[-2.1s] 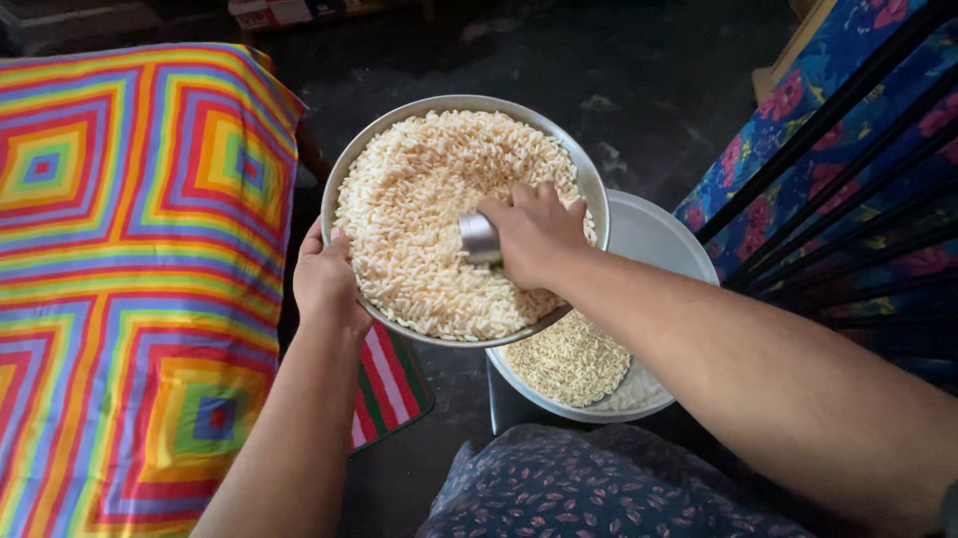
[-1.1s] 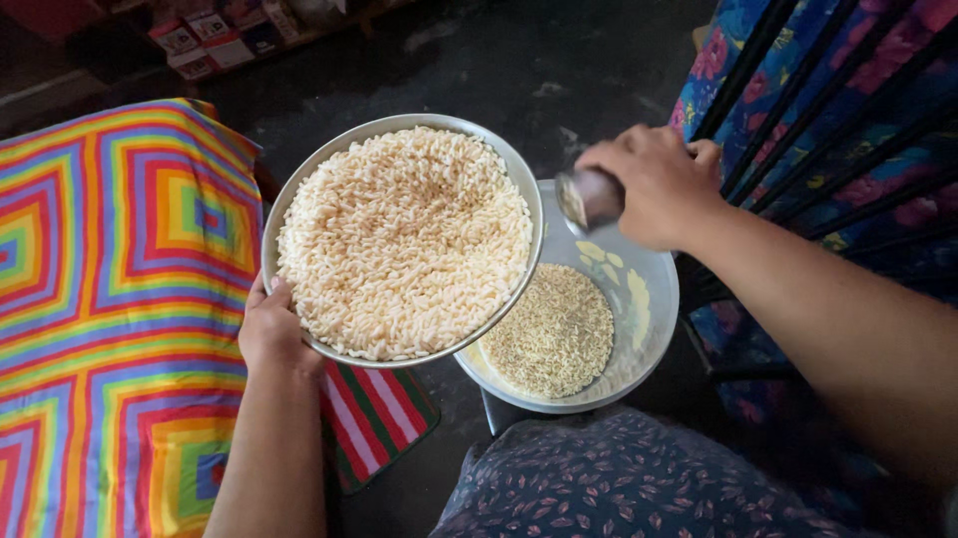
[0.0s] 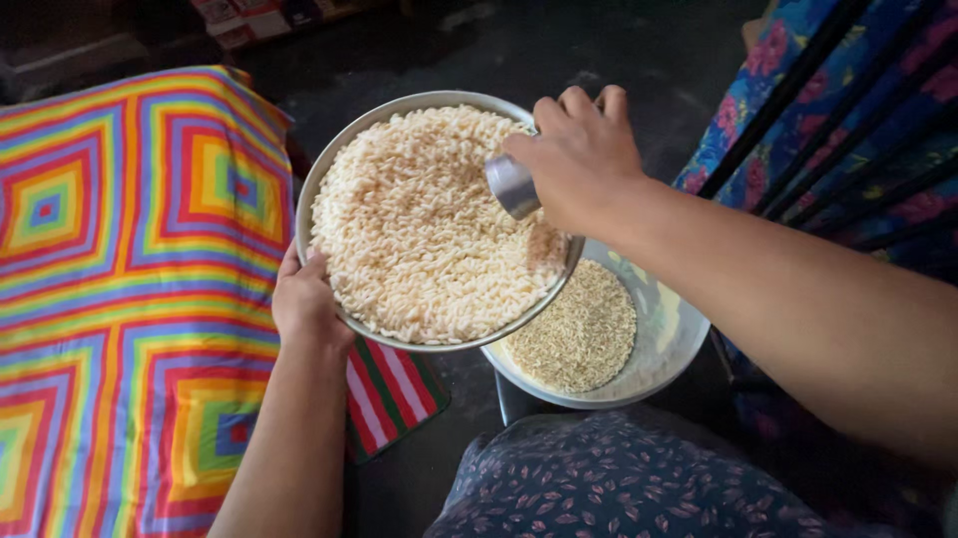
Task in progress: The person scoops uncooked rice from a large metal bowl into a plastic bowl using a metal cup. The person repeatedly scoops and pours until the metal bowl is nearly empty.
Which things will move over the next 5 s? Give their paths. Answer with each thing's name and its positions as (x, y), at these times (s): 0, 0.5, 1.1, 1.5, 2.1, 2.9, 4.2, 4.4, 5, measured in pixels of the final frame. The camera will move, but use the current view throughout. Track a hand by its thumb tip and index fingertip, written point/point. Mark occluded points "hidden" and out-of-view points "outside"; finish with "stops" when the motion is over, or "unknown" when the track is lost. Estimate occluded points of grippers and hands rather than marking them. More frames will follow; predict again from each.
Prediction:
small metal cup: (519, 179) (447, 233) (467, 175) (618, 126) (600, 328) (665, 162) (443, 239) (438, 211) (638, 149)
left hand: (320, 250)/(320, 226) (346, 251)/(312, 231) (330, 251)/(314, 228) (319, 255)/(309, 229) (321, 252)/(313, 228) stops
right hand: (555, 191)/(512, 156) (475, 253)/(439, 215) (477, 231)/(477, 133) (634, 192)/(620, 96) (593, 341)/(591, 299) (691, 132)/(652, 171) (465, 256)/(424, 203) (457, 258)/(436, 191) (652, 219)/(626, 133)

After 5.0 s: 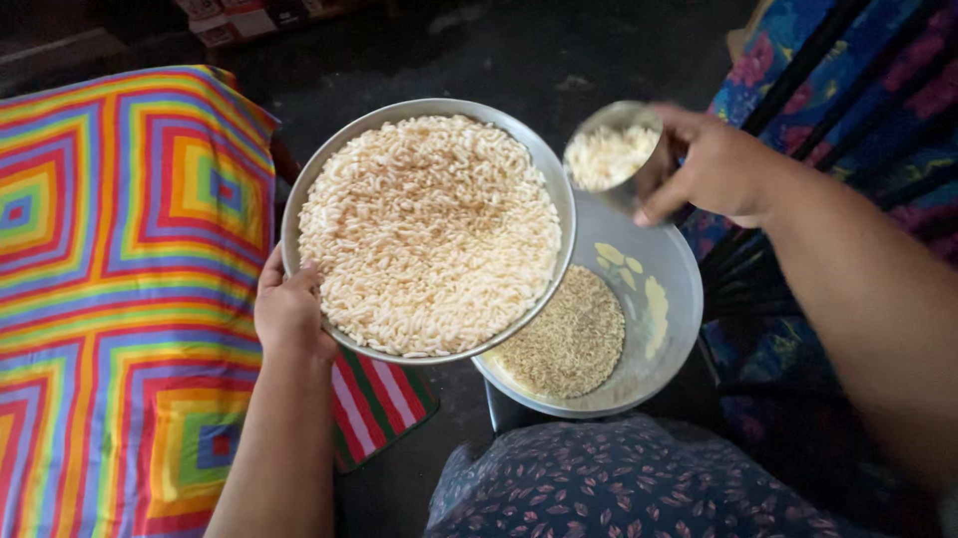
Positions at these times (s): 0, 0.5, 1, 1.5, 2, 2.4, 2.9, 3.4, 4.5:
small metal cup: (623, 154) (609, 324) (638, 247) (531, 205) (460, 275) (441, 234) (522, 181) (634, 303) (482, 151)
right hand: (637, 224)/(610, 138) (619, 352)/(594, 301) (626, 269)/(649, 233) (562, 207)/(517, 180) (493, 315)/(455, 253) (467, 287)/(448, 209) (533, 252)/(505, 144) (681, 332)/(620, 273) (500, 141)/(470, 134)

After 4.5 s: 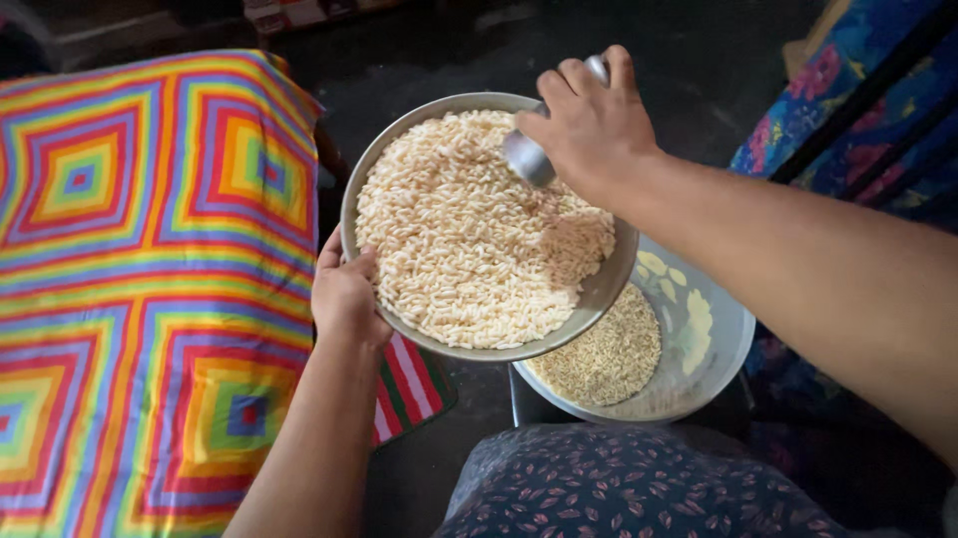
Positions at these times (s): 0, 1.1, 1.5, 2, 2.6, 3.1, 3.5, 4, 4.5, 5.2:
small metal cup: (539, 148) (556, 155) (683, 231) (604, 334) (701, 287) (586, 165) (548, 202) (480, 251) (531, 176) (660, 322)
left hand: (370, 244)/(359, 218) (361, 256)/(356, 232) (353, 261)/(353, 243) (359, 260)/(356, 241) (358, 257)/(354, 237) (366, 252)/(356, 231) (370, 248)/(366, 226) (366, 244)/(360, 222) (364, 248)/(364, 225) (361, 252)/(359, 231)
right hand: (557, 139)/(528, 131) (570, 219)/(549, 133) (709, 282)/(681, 210) (593, 340)/(601, 307) (678, 277)/(693, 254) (613, 228)/(608, 151) (562, 196)/(530, 173) (508, 286)/(470, 229) (547, 238)/(528, 127) (708, 350)/(647, 295)

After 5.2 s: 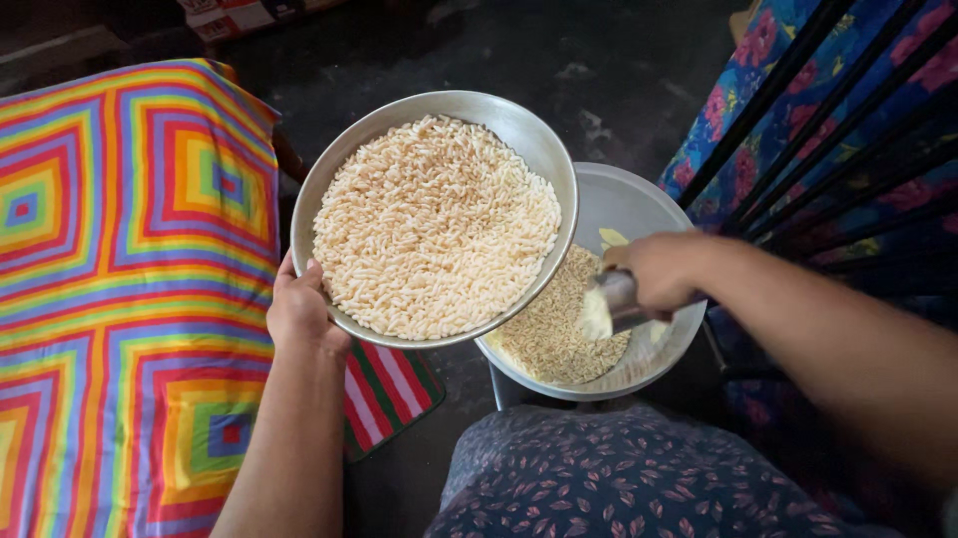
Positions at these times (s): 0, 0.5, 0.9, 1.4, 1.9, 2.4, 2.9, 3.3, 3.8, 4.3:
small metal cup: (620, 299) (669, 252) (696, 253) (612, 137) (468, 126) (458, 200) (482, 277) (473, 219) (488, 187) (462, 198)
right hand: (668, 321)/(605, 273) (665, 277)/(662, 221) (724, 285)/(717, 239) (633, 197)/(621, 100) (475, 120)/(451, 107) (470, 191)/(439, 186) (501, 307)/(469, 260) (457, 238)/(492, 214) (517, 199)/(493, 167) (478, 255)/(468, 150)

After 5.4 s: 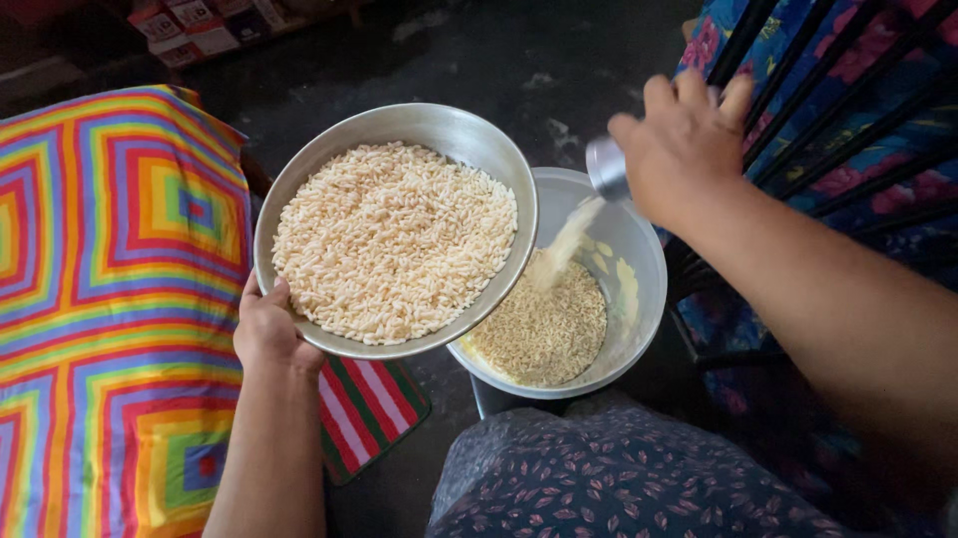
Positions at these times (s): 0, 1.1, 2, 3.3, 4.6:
large metal bowl of rice: (395, 230) (416, 235) (404, 232) (381, 219) (428, 248)
small metal cup: (614, 164) (402, 272) (530, 175) (588, 231) (467, 192)
left hand: (279, 279)/(276, 255) (296, 273)/(276, 250) (286, 285)/(275, 266) (286, 289)/(265, 273) (300, 279)/(290, 259)
right hand: (648, 160)/(624, 141) (422, 279)/(388, 243) (555, 225)/(511, 150) (581, 264)/(604, 214) (479, 182)/(451, 167)

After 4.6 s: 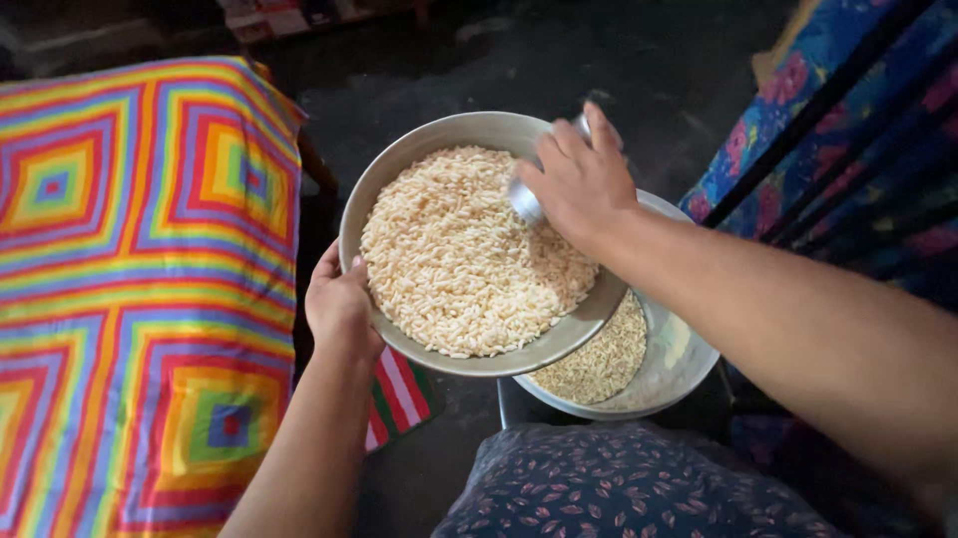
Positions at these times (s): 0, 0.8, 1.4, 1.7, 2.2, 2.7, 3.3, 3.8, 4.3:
large metal bowl of rice: (485, 244) (489, 244) (438, 217) (434, 212) (435, 214) (427, 214) (430, 212) (443, 212) (498, 245)
small metal cup: (536, 194) (506, 220) (663, 238) (645, 320) (629, 267) (670, 298) (688, 243) (672, 209) (581, 224)
left hand: (360, 256)/(352, 235) (360, 253)/(355, 231) (328, 256)/(317, 238) (322, 258)/(311, 238) (324, 257)/(313, 237) (318, 258)/(306, 237) (326, 262)/(309, 240) (340, 257)/(318, 233) (369, 260)/(361, 235)
right hand: (550, 187)/(525, 167) (514, 274)/(489, 178) (693, 285)/(659, 209) (693, 349)/(633, 289) (624, 297)/(641, 231) (722, 327)/(653, 271) (726, 280)/(688, 208) (711, 242)/(684, 168) (594, 212)/(581, 198)

